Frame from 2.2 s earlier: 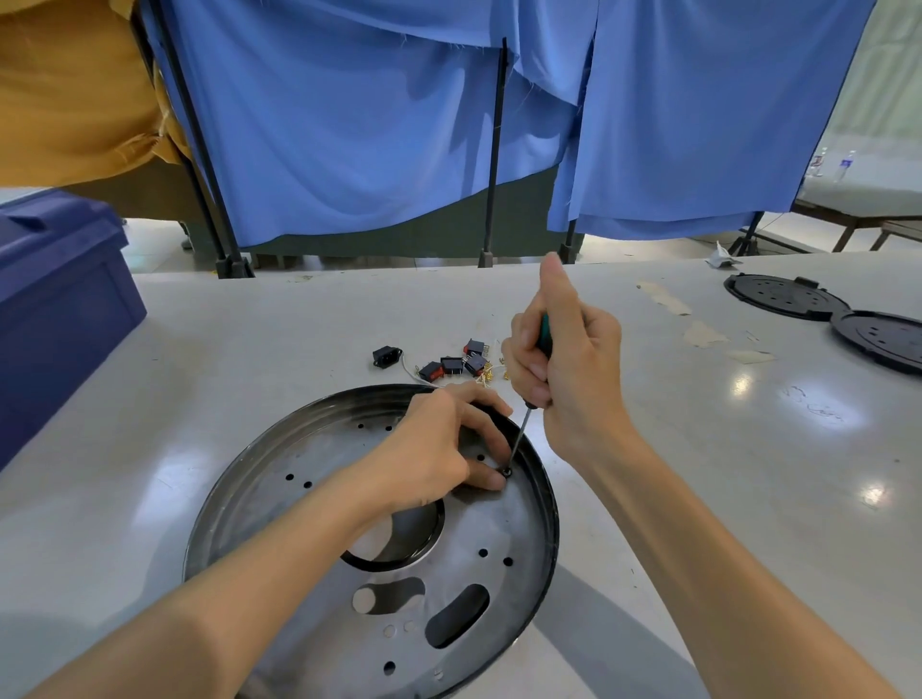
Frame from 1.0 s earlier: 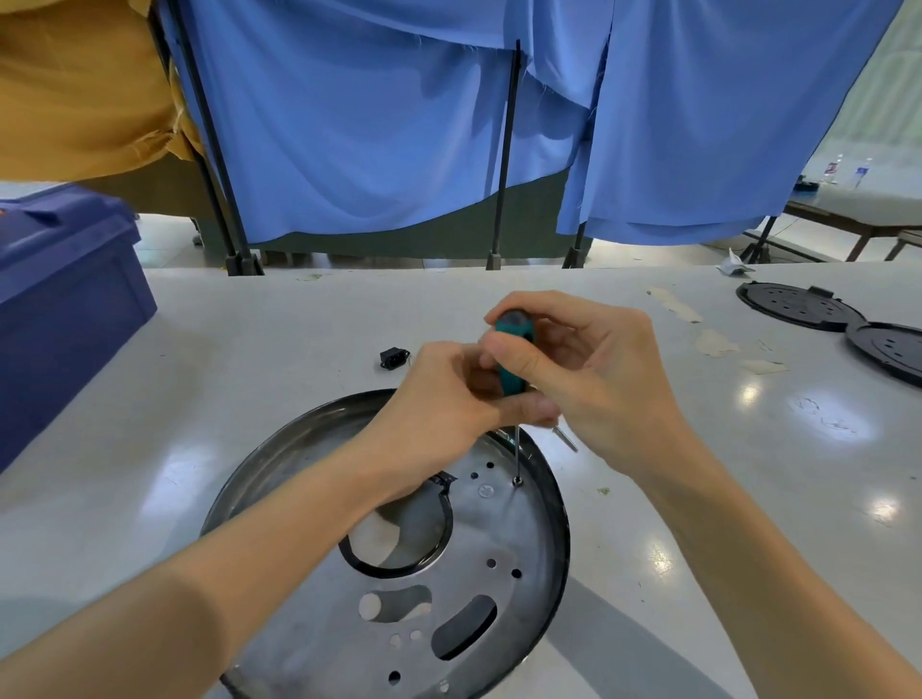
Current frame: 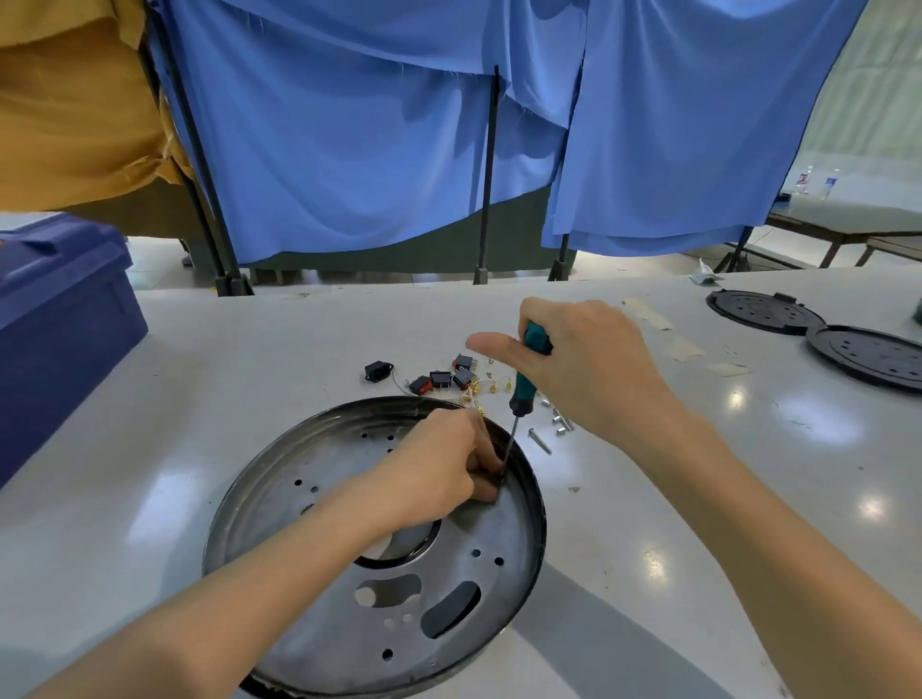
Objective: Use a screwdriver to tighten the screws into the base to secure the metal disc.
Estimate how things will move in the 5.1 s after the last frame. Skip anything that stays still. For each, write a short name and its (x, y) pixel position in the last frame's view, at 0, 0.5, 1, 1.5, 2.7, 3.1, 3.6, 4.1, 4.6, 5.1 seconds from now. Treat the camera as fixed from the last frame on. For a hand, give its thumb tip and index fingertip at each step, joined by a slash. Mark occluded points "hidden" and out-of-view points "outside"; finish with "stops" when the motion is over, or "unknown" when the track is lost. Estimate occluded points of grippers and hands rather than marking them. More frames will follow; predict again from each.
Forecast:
teal-handled screwdriver: (524, 392) (501, 391) (517, 398) (521, 397) (509, 391) (511, 384) (512, 390) (509, 379) (501, 382) (519, 383)
left hand: (495, 489)/(500, 464) (507, 473)/(497, 479) (506, 478)/(504, 480) (517, 483)/(506, 475) (526, 397)/(529, 394) (528, 396)/(534, 401) (517, 401)/(528, 410) (512, 415)/(522, 403) (494, 483)/(499, 473) (510, 489)/(497, 475)
right hand: (470, 334)/(536, 346) (447, 358)/(479, 348) (441, 344)/(527, 354) (503, 361)/(551, 378) (490, 358)/(518, 384) (479, 371)/(513, 367) (448, 341)/(516, 358) (474, 360)/(482, 344) (473, 363)/(475, 343) (482, 346)/(510, 340)

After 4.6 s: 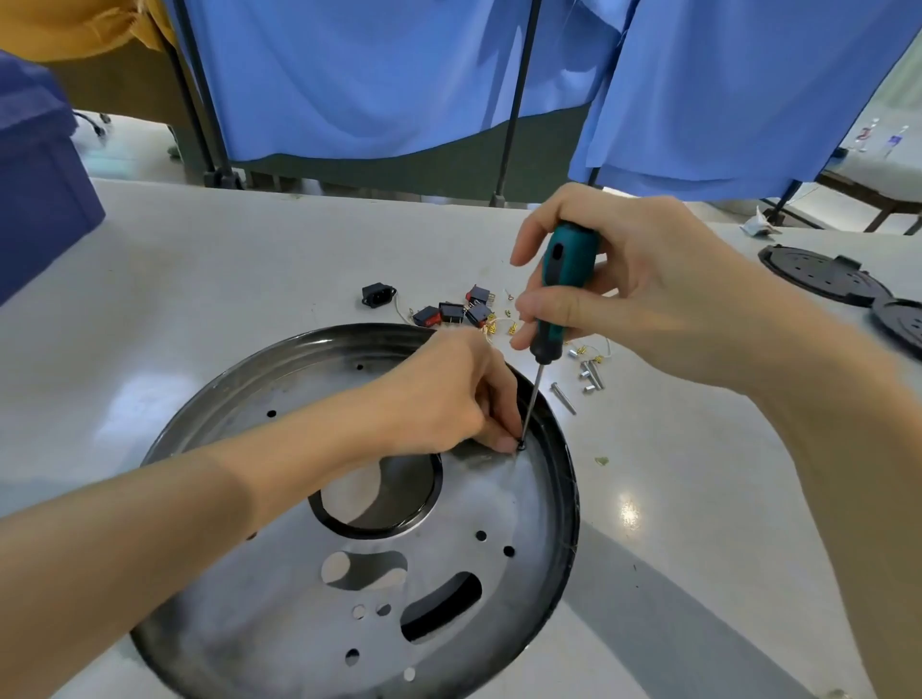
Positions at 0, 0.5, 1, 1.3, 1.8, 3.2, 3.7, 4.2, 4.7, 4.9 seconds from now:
teal-handled screwdriver: (552, 324) (571, 329) (563, 333) (563, 336) (559, 324) (567, 339) (563, 351) (568, 329) (676, 293) (539, 315)
perforated metal disc: (360, 516) (358, 517) (357, 509) (359, 441) (359, 441) (359, 441) (359, 441) (359, 441) (361, 442) (368, 441)
round black base: (360, 527) (358, 529) (357, 522) (363, 461) (363, 461) (363, 461) (363, 461) (363, 461) (367, 450) (373, 449)
small metal screw: (520, 445) (524, 449) (528, 455) (532, 460) (529, 462) (523, 469) (524, 474) (532, 467) stops
left hand: (514, 448)/(523, 439) (533, 458)/(519, 439) (525, 444)/(516, 444) (532, 420)/(531, 382) (586, 339)/(588, 336) (569, 377)/(587, 367) (548, 379)/(575, 375) (510, 384)/(523, 374) (461, 380)/(437, 365) (422, 325)/(419, 262)
right hand: (517, 294)/(522, 265) (528, 272)/(568, 268) (531, 240)/(565, 292) (523, 244)/(585, 305) (494, 231)/(542, 254) (534, 285)/(556, 283) (500, 283)/(609, 287) (538, 242)/(628, 261) (650, 234)/(654, 246) (493, 319)/(523, 337)

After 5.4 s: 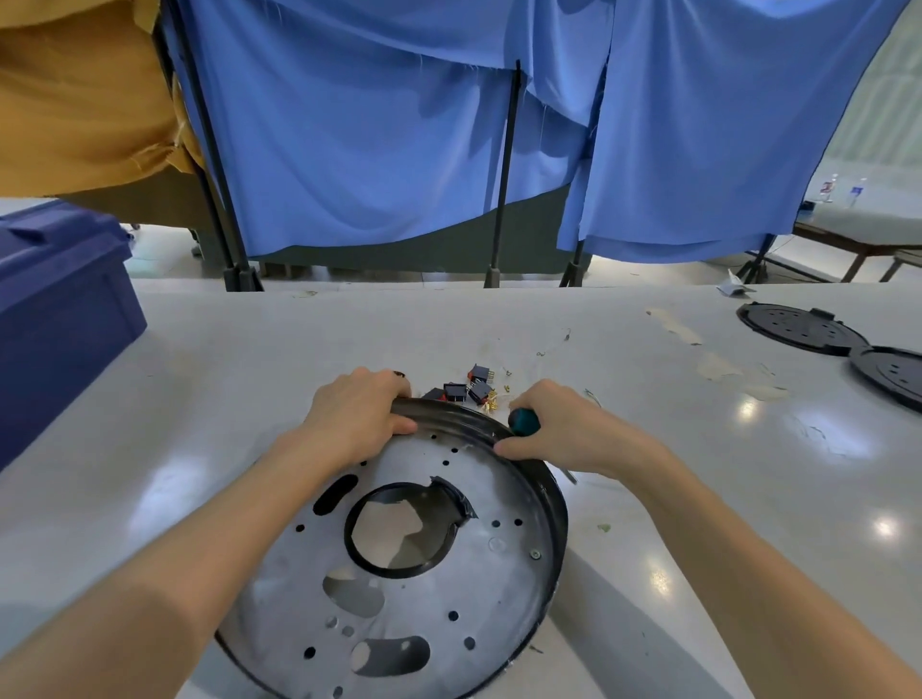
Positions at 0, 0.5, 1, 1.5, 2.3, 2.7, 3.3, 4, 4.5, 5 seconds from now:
teal-handled screwdriver: (530, 427) (608, 396) (607, 420) (601, 423) (593, 477) (624, 533) (653, 522) (618, 451) (609, 465) (572, 469)
perforated metal disc: (392, 555) (402, 597) (405, 589) (405, 593) (402, 578) (401, 555) (409, 533) stops
round black base: (396, 558) (407, 597) (408, 590) (409, 595) (404, 588) (400, 573) (408, 553) stops
small metal screw: (536, 553) (536, 553) (536, 553) (536, 553) (536, 553) (536, 553) (536, 553) (536, 553) (527, 601) (519, 620)
left hand: (418, 414)/(405, 408) (431, 434)/(417, 423) (438, 426)/(424, 428) (479, 428)/(461, 405) (593, 691)/(553, 618) (546, 666)/(527, 608) (546, 652)/(556, 572) (576, 695)/(559, 543) (561, 658)/(555, 539) (539, 631)/(550, 531)
right hand: (497, 447)/(539, 434) (584, 417)/(594, 421) (598, 450)/(597, 446) (595, 446)/(596, 450) (585, 492)/(584, 493) (569, 512)/(572, 492) (566, 481)/(586, 491) (635, 333)/(651, 393) (612, 355)/(631, 415) (638, 322)/(562, 426)

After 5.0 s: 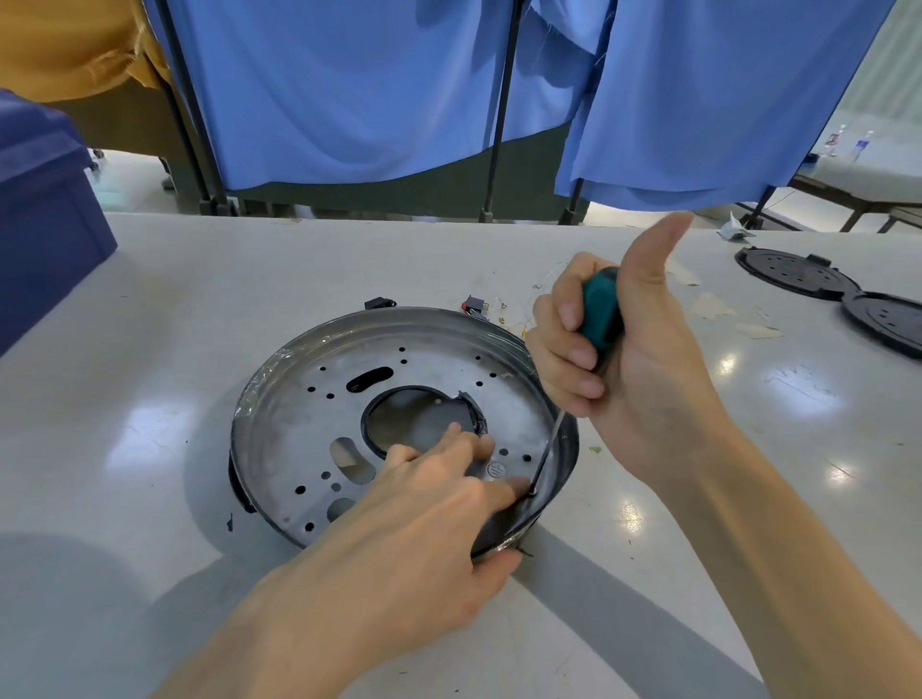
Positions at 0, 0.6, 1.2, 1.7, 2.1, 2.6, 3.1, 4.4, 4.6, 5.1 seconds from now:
teal-handled screwdriver: (581, 368) (548, 381) (552, 387) (575, 394) (576, 391) (556, 392) (553, 398) (574, 373) (564, 375) (559, 376)
round black base: (402, 458) (403, 458) (403, 460) (403, 459) (403, 460) (414, 477) stops
left hand: (534, 531)/(548, 442) (533, 530)/(551, 446) (532, 529)/(548, 457) (531, 530)/(552, 456) (512, 533)/(543, 453) (579, 467)/(540, 439) (560, 421)/(571, 439) (581, 395)/(589, 392) (570, 400)/(591, 394) (538, 497)/(528, 485)
right hand: (665, 207)/(573, 323) (567, 288)/(503, 273) (529, 375)/(532, 319) (571, 412)/(545, 388) (556, 415)/(596, 398) (535, 391)/(582, 375) (549, 416)/(552, 368) (539, 365)/(572, 366) (529, 362)/(562, 365) (515, 319)/(569, 331)

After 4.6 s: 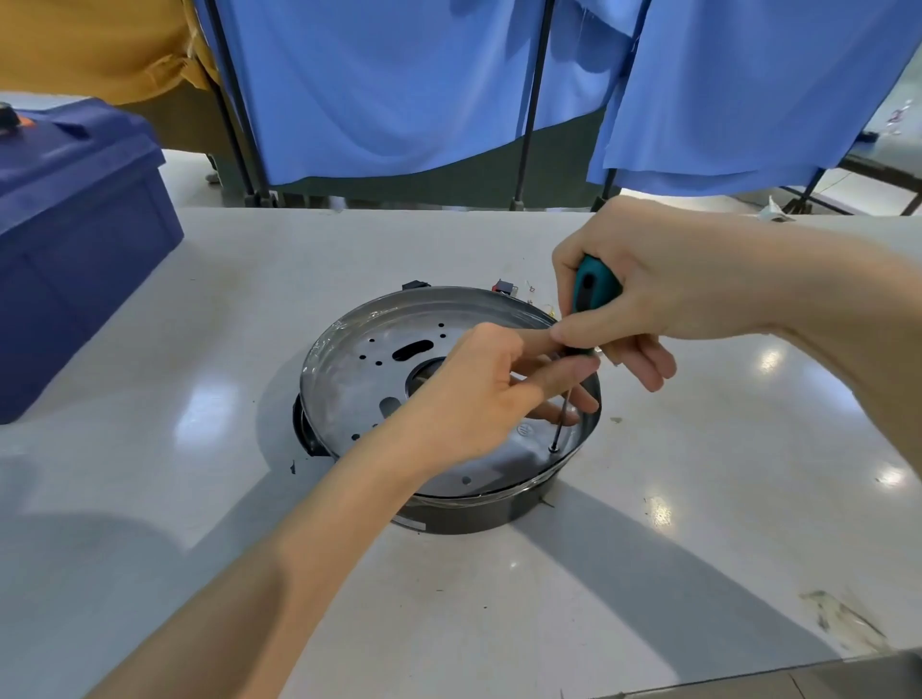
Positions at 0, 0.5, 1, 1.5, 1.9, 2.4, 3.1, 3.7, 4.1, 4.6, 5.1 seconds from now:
teal-handled screwdriver: (579, 339) (575, 340) (585, 346) (600, 343) (602, 336) (609, 345) (592, 353) (577, 355) (577, 351) (587, 341) (594, 346)
left hand: (584, 361)/(603, 357) (557, 453)/(547, 441) (532, 419)/(540, 436) (551, 440)/(556, 441) (554, 440)/(550, 439) (559, 450)/(560, 441) (555, 449)/(555, 441) (557, 448)/(559, 442) (560, 430)/(573, 407) (606, 370)/(612, 378) (614, 371)/(631, 384)
right hand: (547, 326)/(576, 329) (536, 290)/(585, 301) (526, 276)/(545, 307) (569, 276)/(605, 322) (561, 263)/(580, 272) (580, 266)/(612, 305) (548, 280)/(611, 305) (537, 271)/(570, 316) (543, 254)/(598, 304) (555, 265)/(572, 271) (547, 254)/(607, 290)

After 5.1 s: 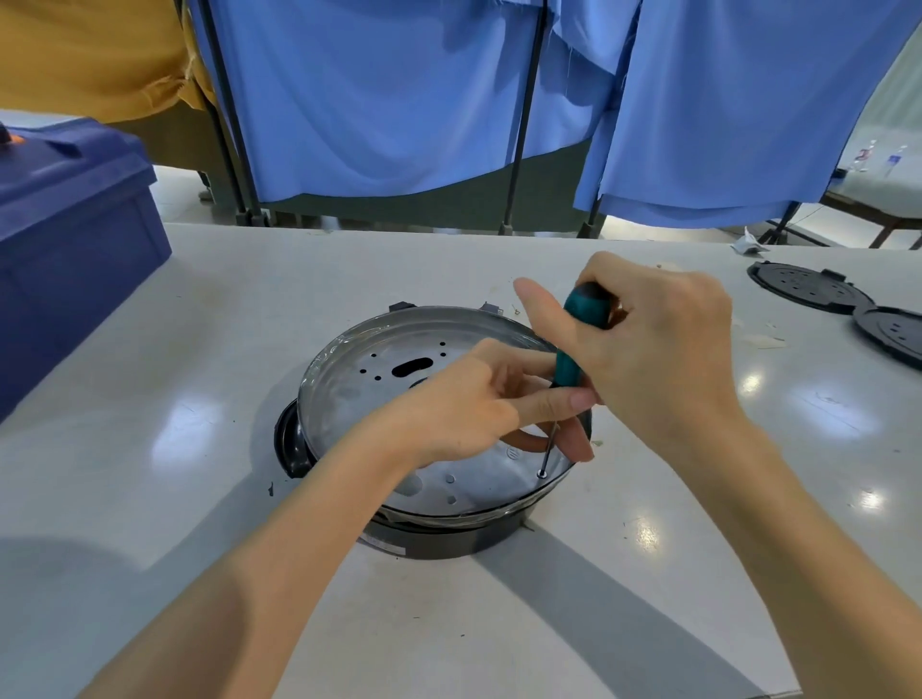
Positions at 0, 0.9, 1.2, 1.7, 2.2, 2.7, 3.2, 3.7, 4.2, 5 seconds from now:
left hand: (589, 395)/(605, 407) (581, 416)/(587, 399) (558, 396)/(577, 401) (555, 400)/(584, 400) (586, 411)/(588, 401) (577, 404)/(601, 389) (582, 410)/(594, 399) (571, 401)/(598, 386) (567, 411)/(601, 400) (572, 397)/(600, 393)
right hand: (523, 282)/(582, 317) (525, 296)/(577, 326) (510, 301)/(554, 330) (532, 291)/(602, 336) (516, 312)/(571, 340) (547, 302)/(593, 336) (552, 300)/(612, 331) (522, 308)/(614, 351) (525, 322)/(568, 322) (535, 319)/(587, 337)

